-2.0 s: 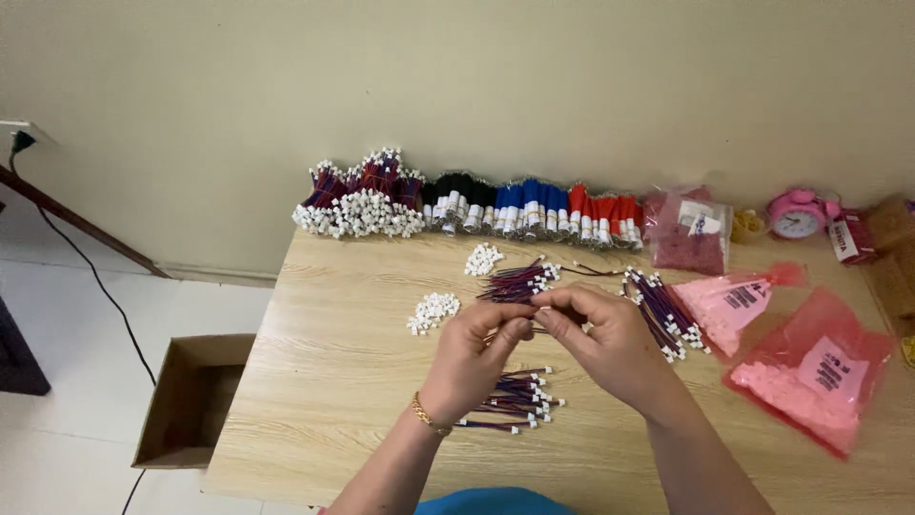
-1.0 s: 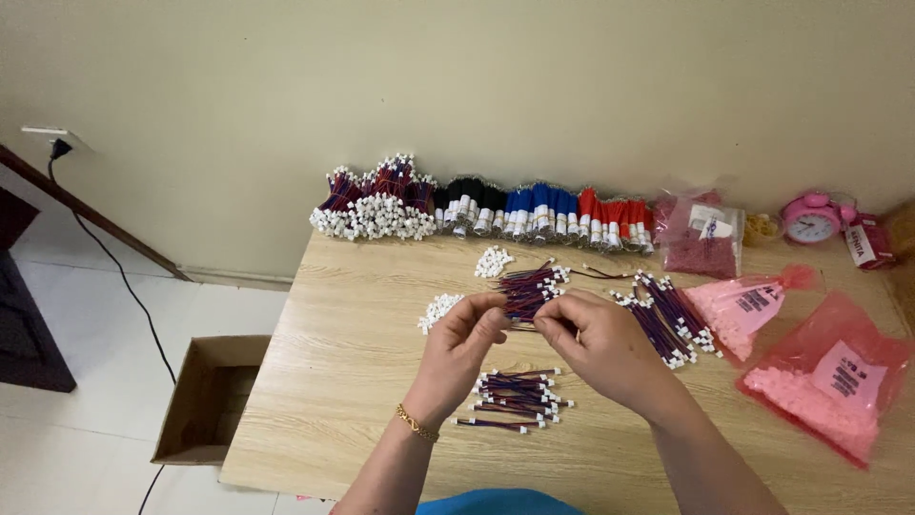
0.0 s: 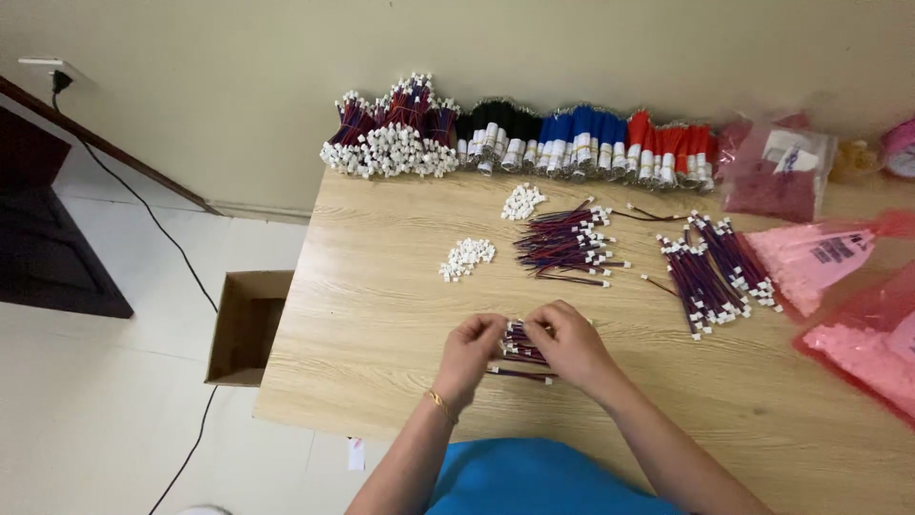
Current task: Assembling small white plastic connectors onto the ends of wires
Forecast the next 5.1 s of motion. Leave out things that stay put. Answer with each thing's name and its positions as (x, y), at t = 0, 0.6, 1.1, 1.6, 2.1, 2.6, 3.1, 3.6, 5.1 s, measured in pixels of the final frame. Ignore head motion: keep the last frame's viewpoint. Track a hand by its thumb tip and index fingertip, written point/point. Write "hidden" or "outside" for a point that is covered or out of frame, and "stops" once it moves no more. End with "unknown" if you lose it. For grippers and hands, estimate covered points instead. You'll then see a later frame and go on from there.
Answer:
red and blue wire with white end: (518, 323) (557, 312) (563, 287) (558, 297) (566, 302) (573, 304) (569, 303) (569, 303) (566, 291)
left hand: (504, 323)/(506, 323) (459, 284)/(454, 281) (508, 264)/(504, 261) (536, 304)/(530, 286) (542, 313)/(539, 288) (545, 315)/(543, 291) (533, 307)/(542, 288) (532, 308)/(542, 289) (534, 295)/(544, 277)
right hand: (526, 328)/(528, 325) (554, 310)/(552, 315) (561, 289)/(559, 295) (562, 309)/(564, 317) (565, 318)/(571, 328) (576, 316)/(580, 329) (571, 318)/(581, 326) (572, 318)/(582, 328) (573, 299)/(577, 311)

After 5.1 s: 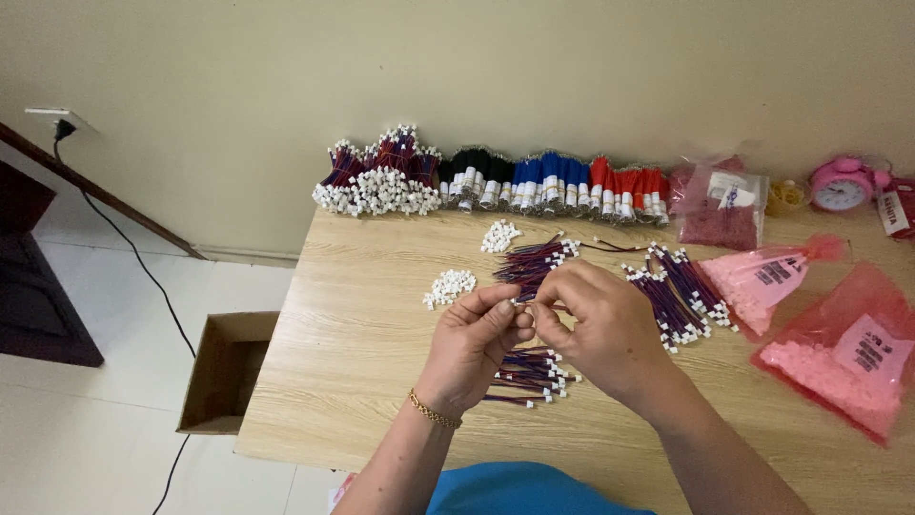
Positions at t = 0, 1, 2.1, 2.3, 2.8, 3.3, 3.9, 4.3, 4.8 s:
red and blue wire with white end: (538, 303) (524, 349) (521, 351) (521, 351) (521, 351) (521, 351) hidden hidden hidden
small white plastic connector: (515, 302) (488, 350) hidden hidden hidden hidden hidden hidden hidden
red and blue wire with white end: hidden (546, 306) (555, 304) (542, 298) (517, 304) (514, 300) (506, 338) (533, 324) (533, 300)
left hand: (508, 305)/(517, 290) (488, 364)/(490, 353) (512, 317)/(522, 321) (488, 315)/(495, 319) (491, 302)/(503, 299) (497, 300)/(500, 303) (480, 335)/(486, 329) (440, 314)/(424, 313) (454, 304)/(450, 295)
right hand: (540, 302)/(544, 311) (570, 321)/(579, 305) (579, 308)/(578, 294) (589, 300)/(586, 286) (524, 308)/(520, 309) (523, 305)/(513, 306) (513, 337)/(514, 336) (531, 328)/(531, 331) (529, 300)/(530, 303)

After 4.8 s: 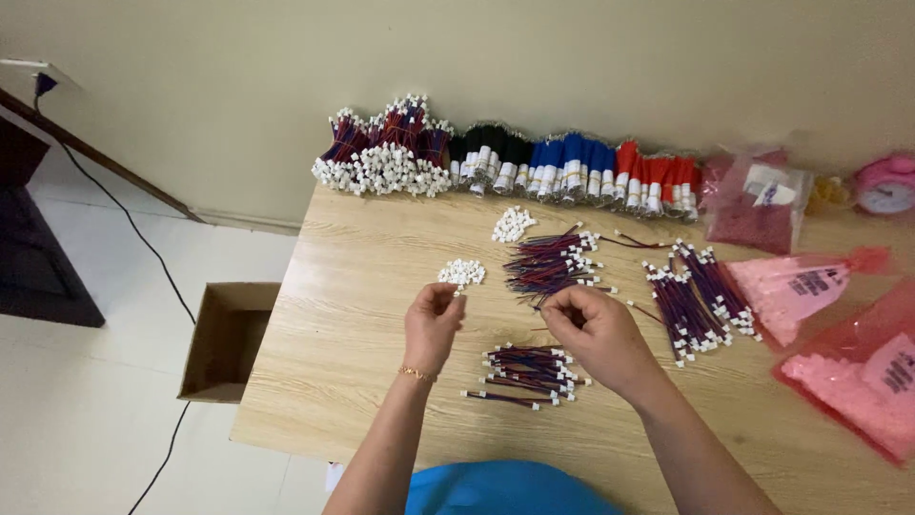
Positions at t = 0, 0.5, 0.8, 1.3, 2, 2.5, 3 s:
red and blue wire with white end: (550, 309) (534, 320) (534, 323) (536, 320) (538, 325) (533, 322) (536, 311)
small white plastic connector: (457, 293) (504, 314) (506, 317) (512, 318) (518, 322) (516, 322) hidden
left hand: (462, 301)/(458, 291) (497, 314)/(504, 303) (498, 319)/(507, 305) (501, 321)/(510, 309) (511, 322)/(517, 313) (509, 322)/(516, 315) (517, 312)/(524, 302)
right hand: (547, 314)/(548, 316) (531, 335)/(538, 338) (534, 336)/(540, 342) (535, 338)/(541, 344) (537, 338)/(545, 343) (530, 338)/(536, 344) (529, 324)/(534, 330)

